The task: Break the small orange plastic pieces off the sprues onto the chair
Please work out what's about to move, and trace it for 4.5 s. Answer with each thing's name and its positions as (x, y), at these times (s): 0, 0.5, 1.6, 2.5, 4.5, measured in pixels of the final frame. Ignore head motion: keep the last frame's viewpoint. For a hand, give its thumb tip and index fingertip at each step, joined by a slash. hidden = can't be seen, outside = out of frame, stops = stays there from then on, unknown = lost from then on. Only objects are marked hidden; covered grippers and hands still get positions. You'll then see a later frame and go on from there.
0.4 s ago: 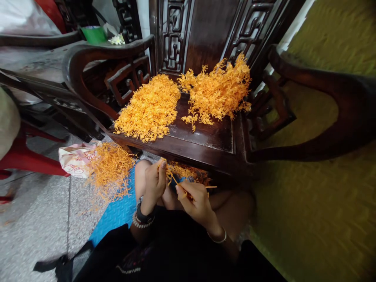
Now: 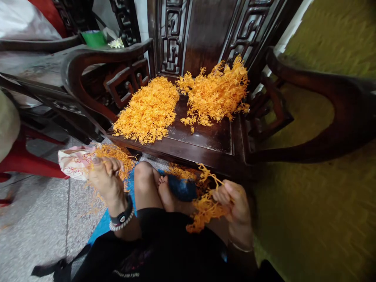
orange plastic branched sprue: (209, 200) (190, 185) (198, 196) (177, 180) (164, 189)
left hand: (105, 158)/(117, 175) (179, 171)/(177, 176) (143, 95)/(142, 97) (175, 168)/(186, 167) unknown
right hand: (218, 182)/(224, 202) (192, 182)/(192, 198) (199, 189)/(197, 205) (176, 176)/(173, 180) (165, 191)/(162, 174)

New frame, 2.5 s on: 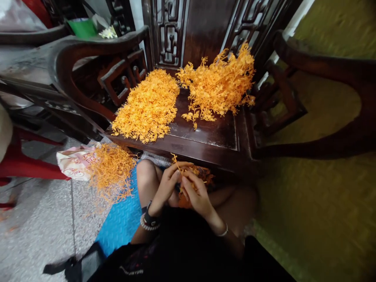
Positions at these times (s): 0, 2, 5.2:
orange plastic branched sprue: (183, 182) (170, 191) (209, 193)
right hand: (182, 177)/(178, 181) (171, 193)/(167, 175) (215, 180)/(213, 197)

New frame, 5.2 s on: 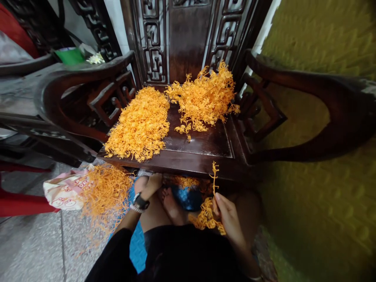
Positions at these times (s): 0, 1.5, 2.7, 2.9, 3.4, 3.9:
orange plastic branched sprue: (211, 207) (205, 231) (224, 205) (225, 209) (240, 239) (281, 261)
left hand: (166, 183)/(163, 184) (135, 147)/(141, 153) (219, 210)/(213, 196) (189, 191)/(189, 206) (157, 180)/(165, 202) (157, 187)/(156, 211)
right hand: (215, 192)/(216, 210) (203, 214)/(212, 230) (230, 194)/(225, 199) (234, 189)/(227, 194) (243, 221)/(233, 231) (278, 240)/(256, 250)

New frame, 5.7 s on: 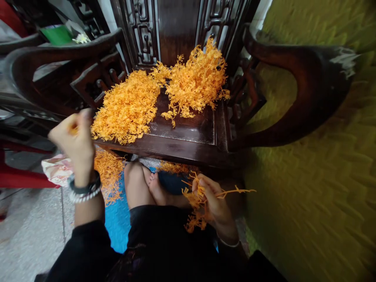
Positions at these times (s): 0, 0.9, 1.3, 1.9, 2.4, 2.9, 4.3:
orange plastic branched sprue: (201, 201) (197, 204) (186, 192) (180, 192) (179, 191) (175, 200) (169, 208)
left hand: (82, 111)/(80, 135) (144, 136)/(136, 112) (184, 190)/(187, 168) (172, 170)/(171, 175) (166, 168)/(160, 180) unknown
right hand: (199, 179)/(196, 192) (194, 177)/(192, 189) (181, 169)/(181, 171) (180, 169)/(182, 182) (165, 178)/(165, 178) (184, 179)/(188, 192) (194, 168)/(192, 184)

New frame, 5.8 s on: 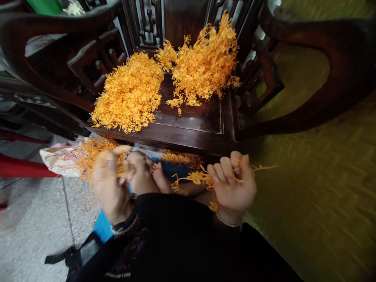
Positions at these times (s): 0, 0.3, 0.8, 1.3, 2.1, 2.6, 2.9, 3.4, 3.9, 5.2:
orange plastic branched sprue: (214, 177) (214, 171) (238, 186) (215, 170) (206, 163) (183, 174) (181, 171) (178, 168) (191, 170) (191, 172)
left hand: (149, 182)/(155, 178) (197, 198)/(179, 181) (90, 146)/(102, 161) (108, 65)/(108, 72) (194, 181)/(203, 166) (163, 155)/(159, 168) (156, 152)/(168, 153) (177, 175)/(174, 179) (142, 169)/(149, 174) (179, 171)/(185, 170)
right hand: (250, 154)/(243, 177) (228, 151)/(226, 175) (258, 154)/(254, 176) (227, 147)/(225, 168) (231, 142)/(221, 137) (201, 155)/(186, 152) (187, 173)/(178, 172) (181, 170)/(180, 176) (201, 166)/(200, 179) (184, 175)/(183, 180)

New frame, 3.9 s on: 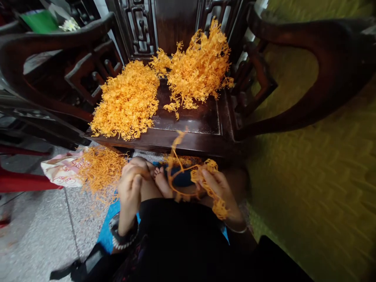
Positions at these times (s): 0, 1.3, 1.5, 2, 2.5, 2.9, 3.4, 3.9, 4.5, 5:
orange plastic branched sprue: (191, 174) (191, 175) (188, 182) (192, 196) (204, 178) (192, 176) (184, 175) (215, 166) (191, 167) (192, 172)
left hand: (141, 176)/(149, 180) (179, 176)/(185, 174) (193, 183)/(183, 189) (182, 188)/(174, 202) (171, 183)/(177, 186) (186, 181)/(185, 184) (176, 179)/(174, 194) (89, 186)/(104, 185) (175, 186)/(176, 193) unknown
right hand: (201, 169)/(201, 182) (185, 179)/(184, 184) (184, 182)/(184, 185) (193, 204)/(198, 219) (207, 173)/(203, 186) (195, 174)/(187, 183) (199, 167)/(198, 180) (247, 164)/(242, 183) (210, 163)/(205, 182) (204, 164)/(194, 172)

